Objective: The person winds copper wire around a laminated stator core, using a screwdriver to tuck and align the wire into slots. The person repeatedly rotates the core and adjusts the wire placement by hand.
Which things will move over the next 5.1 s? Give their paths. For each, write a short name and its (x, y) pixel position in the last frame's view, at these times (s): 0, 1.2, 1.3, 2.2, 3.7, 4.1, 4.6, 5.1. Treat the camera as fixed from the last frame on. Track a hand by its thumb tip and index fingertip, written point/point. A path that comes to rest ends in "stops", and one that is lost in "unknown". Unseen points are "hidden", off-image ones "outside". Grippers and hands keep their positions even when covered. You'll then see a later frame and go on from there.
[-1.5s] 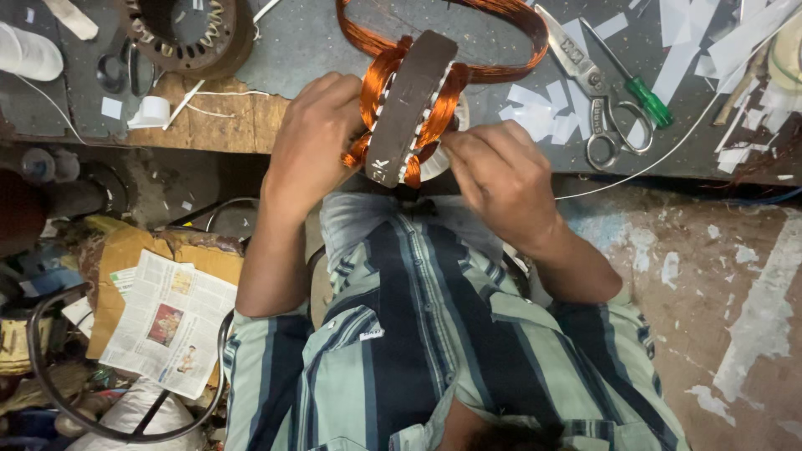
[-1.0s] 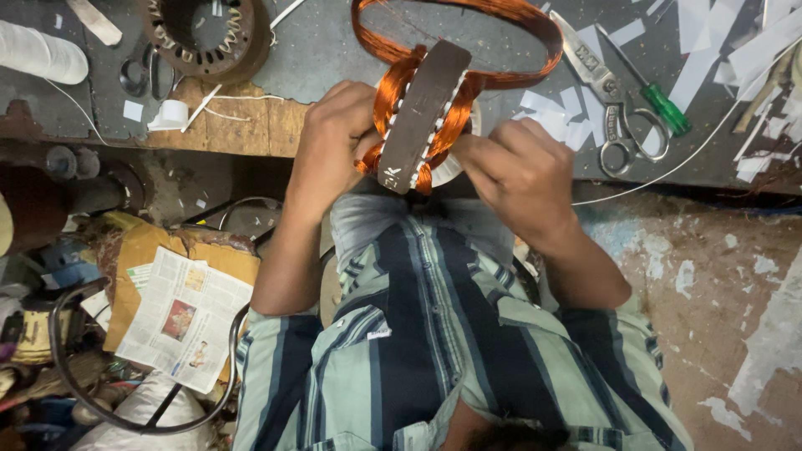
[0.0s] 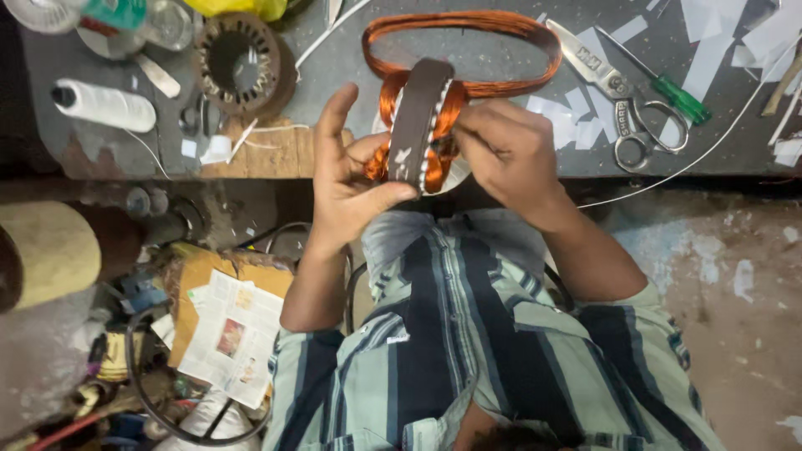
small white insulation paper strip: hidden hidden hidden hidden hidden (524, 131) (475, 215) (451, 235)
left hand: (411, 188)/(340, 86) (394, 137)/(411, 115) (403, 126)/(414, 112) (391, 129)/(392, 101) (400, 107)/(390, 97) (312, 140)/(304, 133) (464, 224)/(472, 206) (437, 244)/(437, 236)
right hand: (458, 125)/(456, 116) (454, 142)/(457, 132) (471, 146)/(463, 139) (449, 128)/(457, 119) (458, 144)/(472, 95) (507, 182)/(522, 144) (478, 217)/(483, 209) (456, 238)/(460, 228)

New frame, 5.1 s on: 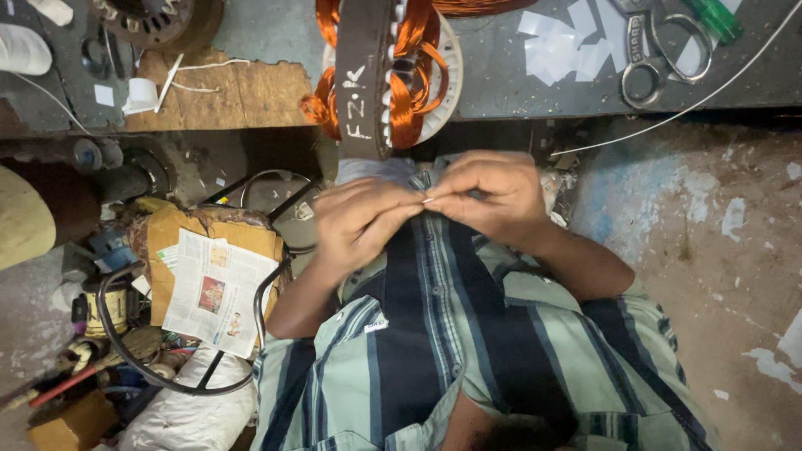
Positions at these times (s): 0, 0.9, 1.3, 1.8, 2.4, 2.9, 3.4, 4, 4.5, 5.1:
stator core with copper windings: (372, 69) (378, 66) (374, 62) (372, 56) (381, 49) (383, 34) (405, 33) (364, 26) (373, 35) (386, 36)
small white insulation paper strip: (426, 199) (419, 51) (405, 56) hidden hidden hidden hidden hidden hidden hidden
left hand: (411, 210)/(410, 201) (361, 70)/(348, 54) (365, 46)/(352, 39) (356, 44)/(354, 26) (308, 91)/(328, 64) (321, 59)/(305, 50) (389, 24)/outside (347, 15)/outside (368, 20)/outside (390, 128)/(387, 91)
right hand: (432, 203)/(436, 190) (441, 60)/(442, 47) (432, 56)/(434, 45) (455, 69)/(414, 46) (471, 79)/(439, 72) (450, 90)/(447, 64) (446, 77)/outside (410, 28)/outside (427, 32)/outside (456, 95)/(463, 33)

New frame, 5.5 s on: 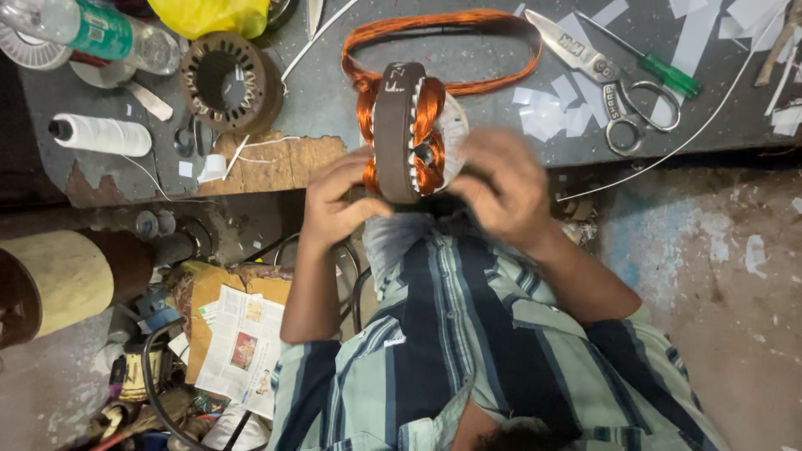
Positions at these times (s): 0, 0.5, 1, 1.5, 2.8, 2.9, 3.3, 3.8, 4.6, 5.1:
stator core with copper windings: (400, 132) (397, 139) (402, 138) (403, 139) (403, 139) (403, 139) (403, 139) (403, 139) (375, 147) (374, 149)
green-handled screwdriver: (642, 58) (642, 58) (642, 58) (642, 58) (642, 58) (642, 58) (642, 58) (642, 58) (645, 84) (450, 181)
left hand: (390, 210)/(377, 160) (365, 181)/(365, 178) (357, 186)/(362, 180) (370, 225)/(368, 218) (381, 236)/(374, 227) (377, 237)/(369, 237) (390, 230)/(384, 214) (386, 238)/(380, 220) (372, 234)/(356, 163) (393, 227)/(342, 149)
right hand: (455, 178)/(467, 144) (441, 185)/(443, 179) (451, 178)/(443, 175) (400, 235)/(395, 226) (408, 231)/(402, 220) (406, 230)/(401, 219) (405, 227)/(400, 219) (410, 241)/(397, 229) (640, 99)/(636, 75) (472, 201)/(437, 177)

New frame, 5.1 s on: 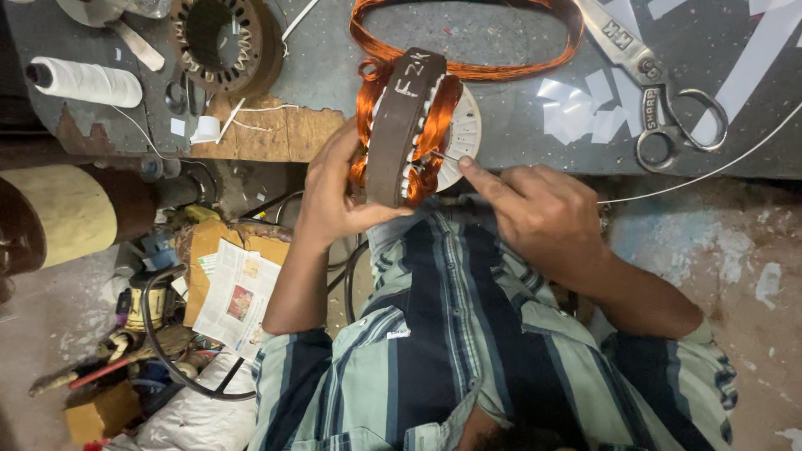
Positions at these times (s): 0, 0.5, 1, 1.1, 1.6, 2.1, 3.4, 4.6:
stator core with copper windings: (401, 128) (410, 135) (410, 130) (408, 122) (404, 122) (416, 104) (418, 117) (422, 117)
green-handled screwdriver: (482, 173) (476, 172) (486, 175) (479, 166) (460, 165) (545, 145) (509, 106) (482, 80)
left hand: (411, 210)/(363, 121) (426, 198)/(381, 145) (415, 198)/(379, 137) (414, 197)/(379, 138) (415, 197)/(369, 136) (325, 90)/(302, 28) (421, 90)/(425, 45) (419, 99)/(432, 42)
right hand: (502, 194)/(467, 165) (509, 189)/(472, 163) (498, 186)/(462, 144) (507, 192)/(462, 141) (491, 187)/(454, 140) (562, 167)/(530, 131) (470, 101)/(467, 65) (490, 88)/(488, 29)

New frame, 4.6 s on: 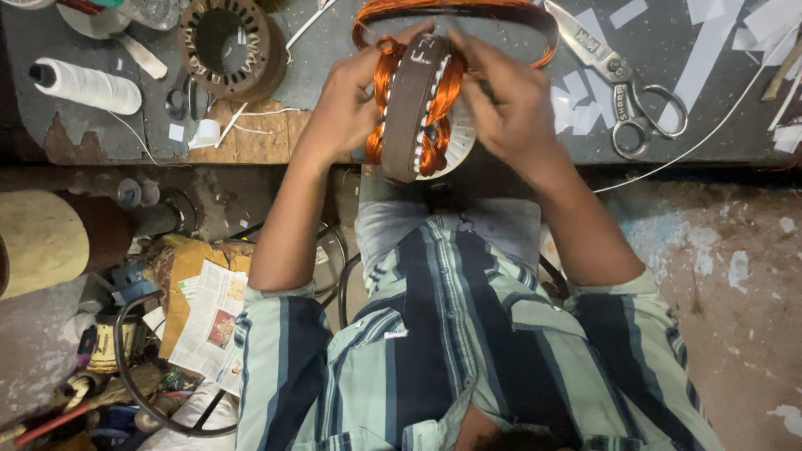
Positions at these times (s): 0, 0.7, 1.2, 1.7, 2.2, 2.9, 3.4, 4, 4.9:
green-handled screwdriver: (466, 56) (519, 128) (513, 107) (473, 78) (467, 78) (473, 89) (487, 91) (478, 96) (465, 122)
left hand: (409, 87)/(420, 34) (406, 72)/(425, 17) (407, 71)/(415, 33) (401, 63)/(423, 22) (423, 73)/(438, 32) (396, 195)/(385, 125) (394, 206)/(394, 145) (393, 193)/(391, 144) (404, 191)/(371, 100)
right hand: (474, 75)/(468, 20) (529, 153)/(521, 125) (523, 136)/(506, 115) (478, 110)/(476, 100) (469, 103)/(505, 114) (514, 129)/(482, 101) (509, 135)/(474, 101) (494, 123)/(470, 101) (509, 159)/(466, 137)

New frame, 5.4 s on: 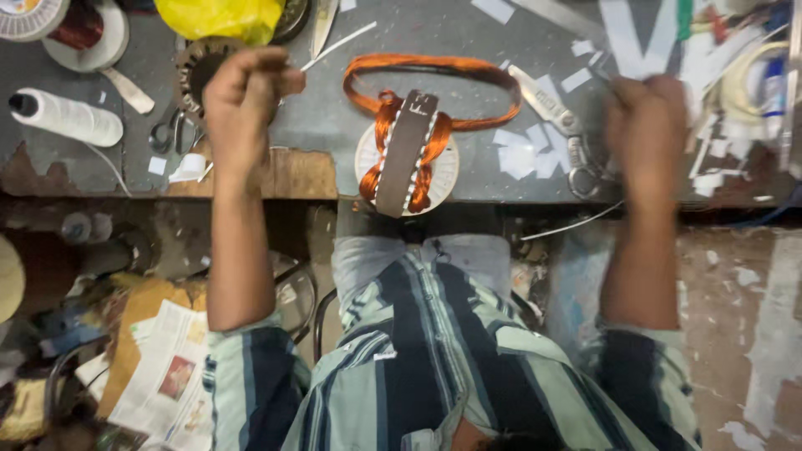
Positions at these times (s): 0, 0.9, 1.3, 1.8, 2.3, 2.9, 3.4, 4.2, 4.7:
stator core with copper windings: (405, 153) (405, 153) (405, 153) (405, 153) (405, 153) (405, 153) (405, 153) (387, 147) (378, 150)
green-handled screwdriver: (614, 80) (644, 91) stops
copper wire coil loop: (431, 90) (397, 42) (372, 0) (308, 23) (261, 29) (237, 127) (383, 130) (463, 165) (472, 171)
left hand: (265, 70)/(279, 55) (381, 48)/(383, 27) (310, 63)/(314, 61) (249, 102)/(267, 121) (236, 86)/(177, 46) (327, 141)/(319, 75) (355, 163)/(361, 108) (337, 178)/(339, 167) (346, 177)/(352, 162)
right hand: (605, 99)/(605, 84) (416, 38)/(414, 21) outside outside outside (478, 115)/(473, 106) (475, 173)/(482, 167) (426, 187)/(420, 163) (417, 185)/(418, 174)

